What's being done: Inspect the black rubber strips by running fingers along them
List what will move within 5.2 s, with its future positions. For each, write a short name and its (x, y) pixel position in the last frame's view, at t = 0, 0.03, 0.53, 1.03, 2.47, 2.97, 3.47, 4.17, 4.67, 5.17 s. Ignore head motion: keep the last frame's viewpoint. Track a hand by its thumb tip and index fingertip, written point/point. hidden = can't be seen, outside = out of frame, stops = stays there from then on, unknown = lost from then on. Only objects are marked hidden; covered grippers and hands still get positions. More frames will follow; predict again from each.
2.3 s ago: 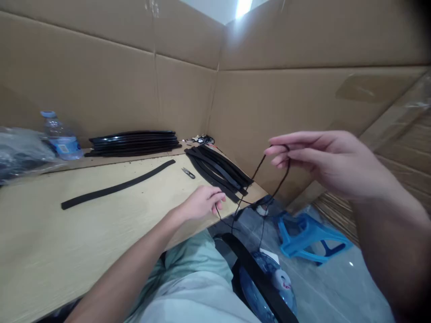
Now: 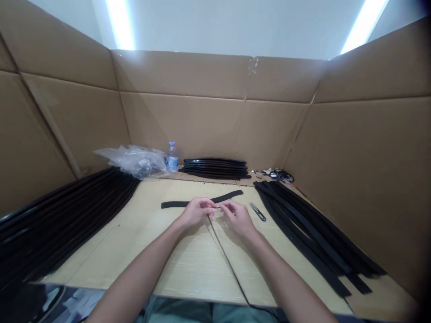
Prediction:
flat black rubber strip: (211, 201) (211, 201) (211, 201) (211, 201) (210, 184) (217, 181) (222, 164) (223, 168) stops
thin black cord: (226, 257) (223, 257) (213, 228) (208, 221) (192, 220) (204, 222) (208, 203) (210, 206) stops
left hand: (217, 211)/(218, 208) (216, 210)/(216, 208) (210, 209)/(212, 212) (212, 211)/(213, 215) (183, 177)/(186, 181) (211, 187)/(213, 188) (214, 179)/(212, 179) (213, 184)/(215, 181) stops
right hand: (224, 205)/(219, 208) (224, 204)/(220, 207) (229, 213)/(228, 208) unknown

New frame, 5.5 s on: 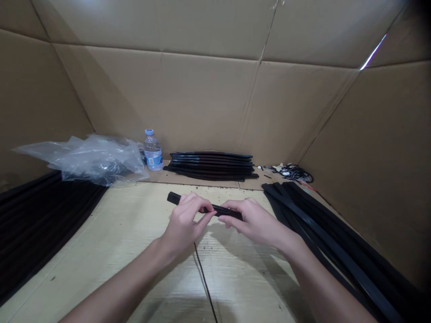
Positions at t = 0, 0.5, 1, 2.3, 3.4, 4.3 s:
thin black cord: (203, 274) (202, 273) (202, 274) (202, 273) (174, 254) (207, 273)
left hand: (213, 213)/(212, 211) (212, 214)/(211, 212) (212, 214)/(211, 213) (210, 213)/(210, 211) (184, 189)/(183, 195) (209, 211)/(213, 215)
right hand: (222, 217)/(223, 219) (221, 218)/(222, 220) (219, 216)/(220, 217) (218, 210)/(223, 218) (225, 212)/(227, 214) (221, 207)/(228, 212)

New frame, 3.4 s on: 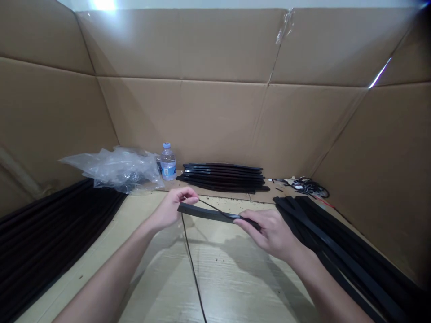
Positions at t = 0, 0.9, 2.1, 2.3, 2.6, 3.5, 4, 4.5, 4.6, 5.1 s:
flat black rubber strip: (246, 222) (246, 220) (237, 237) (236, 237) (236, 236) (248, 226) (251, 224) (240, 231) stops
thin black cord: (191, 260) (222, 283) (220, 297) (216, 296) (213, 295) (198, 285) (242, 283) (227, 286) (224, 285) (218, 279)
left hand: (200, 199)/(198, 204) (223, 222)/(226, 226) (213, 225)/(213, 227) (211, 223)/(212, 228) (214, 223)/(215, 228) (221, 234)/(222, 231) (225, 224)/(229, 222) (222, 222)/(223, 223) (221, 220)/(222, 223) (220, 222)/(218, 227)
right hand: (239, 223)/(240, 225) (234, 218)/(240, 223) (221, 236)/(229, 238) (220, 237)/(226, 234) (223, 238)/(213, 227) (236, 224)/(229, 218) (238, 224)/(231, 217) (235, 235)/(226, 222) (234, 237)/(227, 223) (236, 240)/(231, 228)

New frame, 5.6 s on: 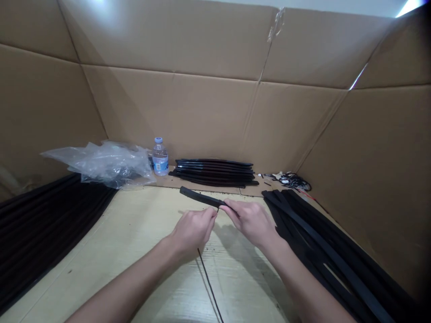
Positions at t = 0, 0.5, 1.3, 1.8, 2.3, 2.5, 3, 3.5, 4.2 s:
flat black rubber strip: (239, 214) (231, 227) (235, 227) (236, 220) (228, 222) (227, 223) (223, 231) (231, 221) (246, 219)
thin black cord: (207, 276) (207, 283) (197, 280) (174, 266) (229, 271) (228, 270) (221, 276) (212, 273) (223, 268)
left hand: (213, 219)/(213, 221) (206, 220)/(206, 220) (206, 215)/(207, 221) (189, 201)/(186, 205) (217, 217)/(224, 214) (213, 213)/(218, 221) (210, 222)/(212, 225) (211, 212)/(211, 213) (236, 195)/(223, 194)
right hand: (225, 209)/(224, 205) (217, 224)/(223, 228) (218, 226)/(207, 219) (226, 220)/(218, 213) (225, 226)/(218, 219) (226, 227)/(217, 221) (220, 238)/(212, 226) (223, 227)/(222, 211) (241, 201)/(238, 186)

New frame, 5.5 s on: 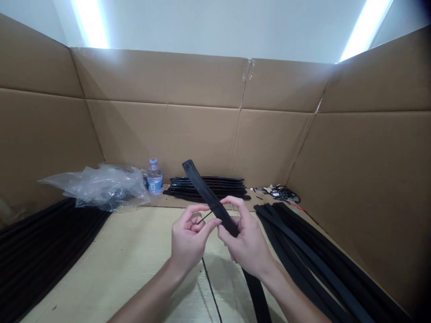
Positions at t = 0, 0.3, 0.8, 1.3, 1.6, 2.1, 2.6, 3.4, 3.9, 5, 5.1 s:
flat black rubber strip: (233, 231) (234, 231) (235, 232) (235, 231) (235, 231) (234, 233) (229, 234) (219, 246) (218, 245) stops
thin black cord: (209, 283) (211, 283) (212, 284) (212, 284) (211, 284) (212, 284) (207, 284) (202, 286) stops
left hand: (218, 220)/(207, 210) (218, 220)/(207, 213) (218, 223)/(209, 216) (217, 224)/(211, 220) (218, 219)/(210, 217) (218, 216)/(212, 221) (206, 208)/(207, 216) (207, 222)/(205, 220) (206, 221)/(198, 221) (206, 219)/(197, 219) (205, 218)/(196, 217)
right hand: (221, 225)/(219, 205) (222, 228)/(221, 207) (222, 230)/(223, 210) (222, 227)/(226, 214) (220, 224)/(225, 207) (223, 218)/(218, 224) (221, 214)/(214, 223) (208, 236)/(207, 234) (205, 232)/(211, 233) (211, 224)/(216, 229) (215, 220)/(218, 228)

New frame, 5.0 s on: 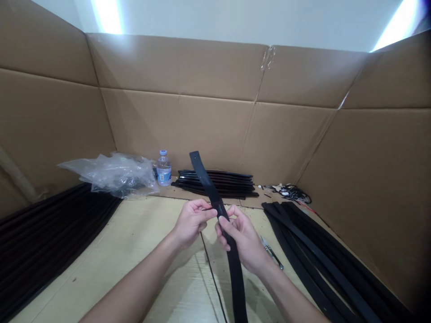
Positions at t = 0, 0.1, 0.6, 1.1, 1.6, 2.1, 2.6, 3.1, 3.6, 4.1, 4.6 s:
left hand: (217, 211)/(208, 211) (216, 210)/(206, 209) (218, 210)/(206, 207) (222, 225)/(215, 214) (219, 220)/(212, 217) (216, 208)/(208, 210) (218, 214)/(209, 214) (224, 219)/(214, 208) (225, 221)/(212, 216) (219, 209)/(206, 212) (223, 219)/(217, 215)
right hand: (223, 216)/(227, 221) (227, 212)/(229, 221) (226, 215)/(225, 214) (219, 244)/(222, 233) (214, 239)/(217, 230) (223, 217)/(221, 216) (217, 226)/(227, 229) (227, 215)/(225, 215) (220, 234)/(229, 231) (228, 215)/(231, 227) (219, 231)/(226, 227)

